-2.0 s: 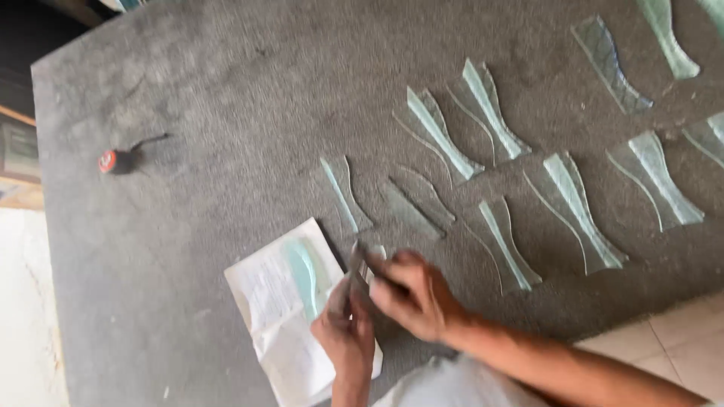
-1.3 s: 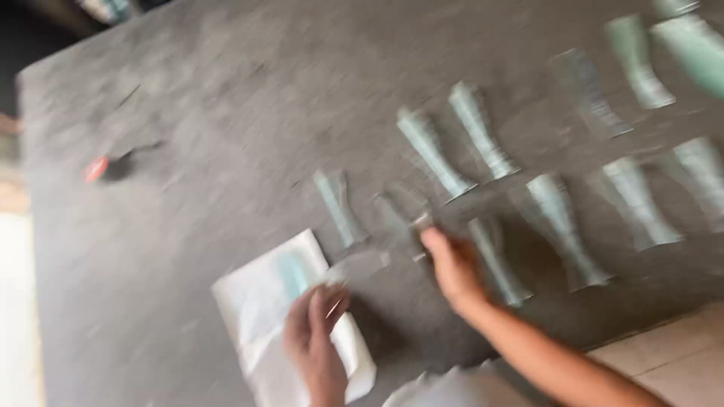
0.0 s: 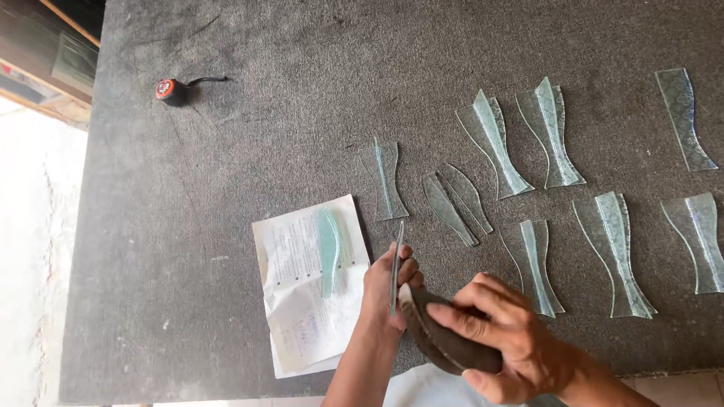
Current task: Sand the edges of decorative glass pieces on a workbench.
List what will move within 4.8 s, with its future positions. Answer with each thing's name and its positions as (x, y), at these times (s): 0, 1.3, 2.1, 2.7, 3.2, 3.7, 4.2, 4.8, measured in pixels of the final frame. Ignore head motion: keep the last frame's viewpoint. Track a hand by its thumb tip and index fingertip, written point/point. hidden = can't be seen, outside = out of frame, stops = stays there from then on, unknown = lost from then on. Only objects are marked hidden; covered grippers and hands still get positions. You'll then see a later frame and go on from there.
dark curved sanding stone: (441, 333) (449, 309) (431, 330) (464, 257) (451, 251) (482, 259) (453, 336) (446, 331)
curved clear glass piece: (396, 269) (408, 312) (404, 278) (417, 293) (420, 294) (391, 268) (392, 268) (405, 278)
left hand: (388, 243)/(401, 256) (413, 285)/(424, 293) (405, 251)/(414, 266) (405, 254)/(437, 254) (407, 248)/(438, 260) (376, 253)/(398, 253) (383, 254)/(395, 261) (391, 258)/(397, 240)
right hand: (466, 367)/(425, 311) (462, 307)/(423, 265) (451, 348)/(415, 295) (470, 270)/(453, 227) (454, 254)/(442, 221) (494, 278)/(471, 232) (478, 359)/(427, 308) (458, 340)/(414, 298)

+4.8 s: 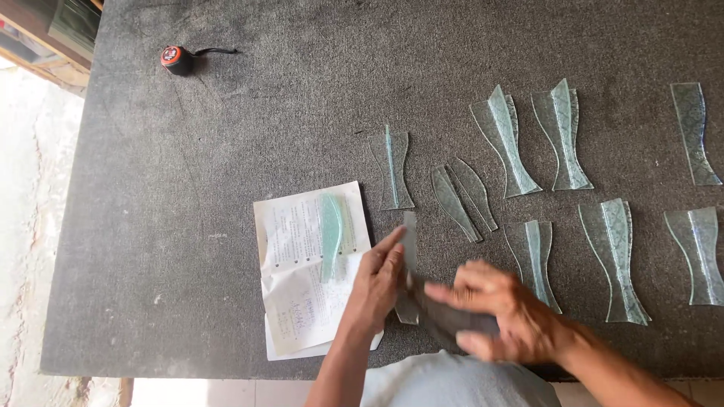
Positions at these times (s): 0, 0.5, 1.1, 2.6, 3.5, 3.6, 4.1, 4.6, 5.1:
dark curved sanding stone: (450, 321) (449, 263) (446, 328) (438, 308) (453, 302) (448, 295) (454, 284) (481, 268) (485, 252)
curved clear glass piece: (407, 268) (406, 281) (413, 268) (413, 257) (384, 253) (383, 250) (390, 241) (425, 253) (433, 269)
left hand: (395, 247)/(401, 230) (401, 256)/(414, 243) (406, 246)/(417, 236) (408, 241)/(427, 233) (372, 236)/(373, 249) (375, 236)/(375, 250) (386, 231)/(387, 243) (415, 245)/(424, 240) (431, 250)/(438, 266)
right hand: (461, 331)/(420, 287) (456, 275)/(435, 234) (472, 340)/(422, 290) (455, 330)/(421, 275) (455, 332)/(445, 272) (446, 322)/(439, 266) (452, 310)/(450, 253) (501, 294)/(487, 234) (494, 273)/(477, 221)

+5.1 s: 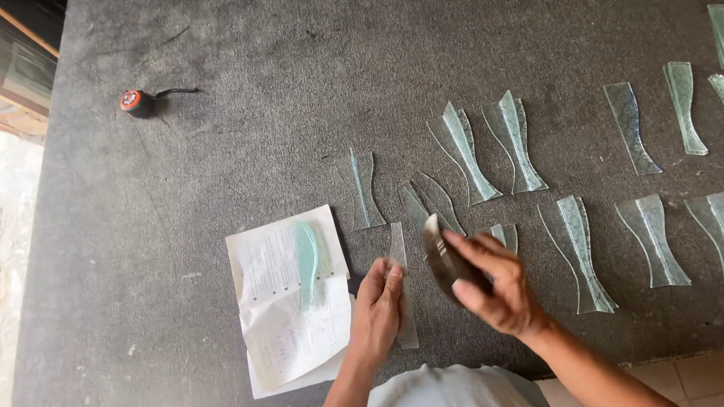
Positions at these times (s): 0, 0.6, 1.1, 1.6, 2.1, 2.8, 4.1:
dark curved sanding stone: (448, 263) (422, 252) (451, 235) (417, 267) (416, 242) (445, 303) (428, 313)
curved clear glass piece: (402, 285) (402, 289) (388, 269) (394, 284) (400, 284) (359, 268) (313, 271)
left hand: (398, 266)/(407, 281) (403, 282)/(399, 280) (381, 261)/(398, 250) (405, 287)/(401, 286) (406, 292)/(405, 280) (344, 269)/(346, 276) (313, 275)/(310, 274)
right hand: (458, 284)/(438, 233) (425, 255)/(420, 217) (459, 232)/(454, 196) (412, 280)/(418, 233) (411, 250)/(413, 217) (443, 328)/(439, 273) (426, 323)/(422, 287)

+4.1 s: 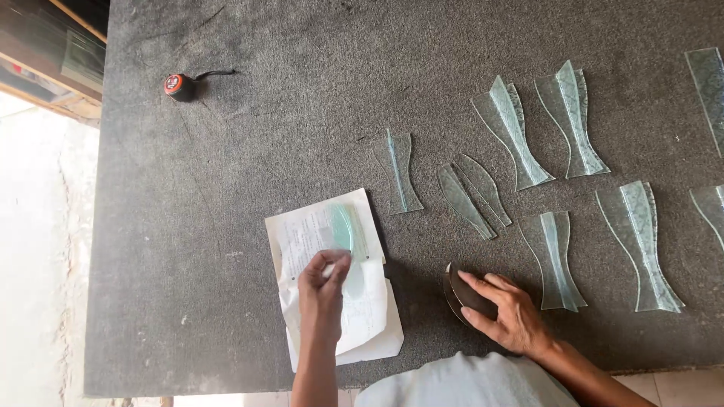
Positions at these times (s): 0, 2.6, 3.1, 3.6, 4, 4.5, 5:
dark curved sanding stone: (466, 298) (476, 277) (476, 277) (476, 277) (476, 277) (504, 293) (484, 271)
curved clear glass piece: (351, 254) (347, 235) stops
curved clear glass piece: (465, 202) (250, 223) (260, 265) (398, 323) (563, 321) (504, 280) (515, 270)
right hand: (465, 312)/(463, 274) (353, 222)/(355, 230) (412, 265)/(410, 269) (462, 306)/(457, 305) (459, 317)/(451, 317) (513, 328)/(504, 285) (495, 271)/(473, 234)

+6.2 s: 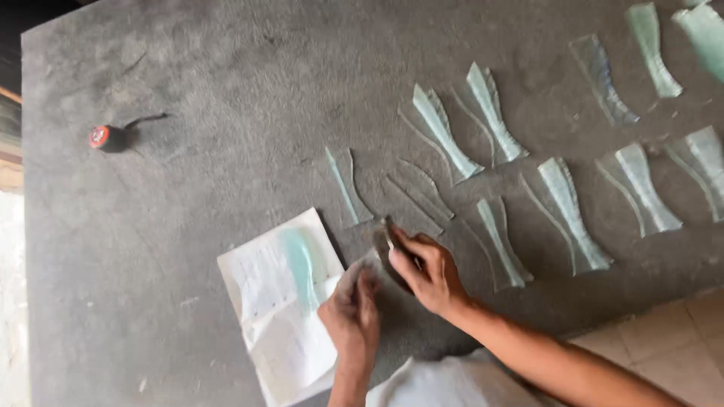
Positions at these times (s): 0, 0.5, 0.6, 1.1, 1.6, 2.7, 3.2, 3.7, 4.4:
dark curved sanding stone: (391, 257) (385, 328) (388, 318) (389, 328) (426, 256) (383, 263) (425, 244) (393, 266) (393, 214)
curved clear glass piece: (363, 271) (368, 277) (371, 279) (377, 275) (375, 291) (392, 305) (354, 286) (376, 286) (378, 293)
left hand: (364, 288)/(365, 272) (374, 309)/(373, 277) (369, 318)/(373, 279) (377, 313)/(373, 274) (361, 310)/(370, 292) (391, 303)/(385, 286) (325, 277)/(358, 256) (376, 287)/(379, 291) (372, 281)/(375, 284)
right hand: (395, 264)/(393, 236) (400, 332)/(365, 292) (399, 316)/(374, 279) (398, 328)/(367, 287) (421, 247)/(413, 236) (373, 276)/(379, 231) (430, 234)/(421, 211) (387, 283)/(390, 241) (398, 221)/(393, 188)

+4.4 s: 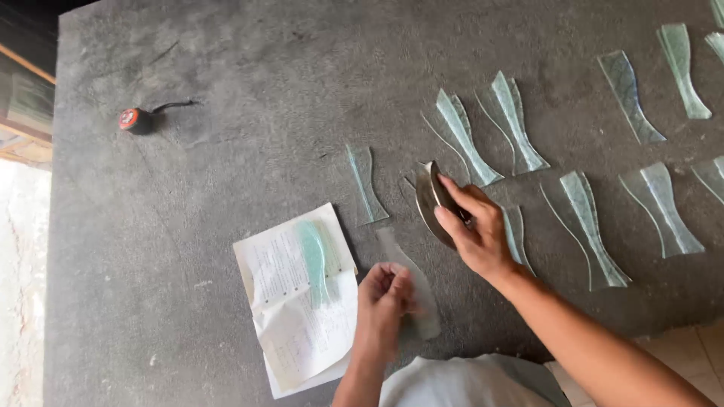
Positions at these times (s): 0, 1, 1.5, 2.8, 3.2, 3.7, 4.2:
dark curved sanding stone: (437, 207) (443, 347) (433, 316) (440, 286) (440, 305) (442, 315) (421, 310)
curved clear glass piece: (411, 285) (378, 276) (390, 280) (408, 326) (408, 316) (388, 285) (404, 300)
left hand: (406, 272)/(408, 275) (365, 261)/(377, 275) (380, 263)/(390, 280) (408, 304)/(416, 314) (414, 300)/(429, 317) (386, 279)/(396, 289) (403, 285)/(408, 301)
right hand: (442, 214)/(440, 181) (479, 368)/(421, 327) (453, 333)/(408, 296) (466, 317)/(422, 278) (471, 326)/(426, 285) (463, 345)/(419, 292) (438, 332)/(402, 285)

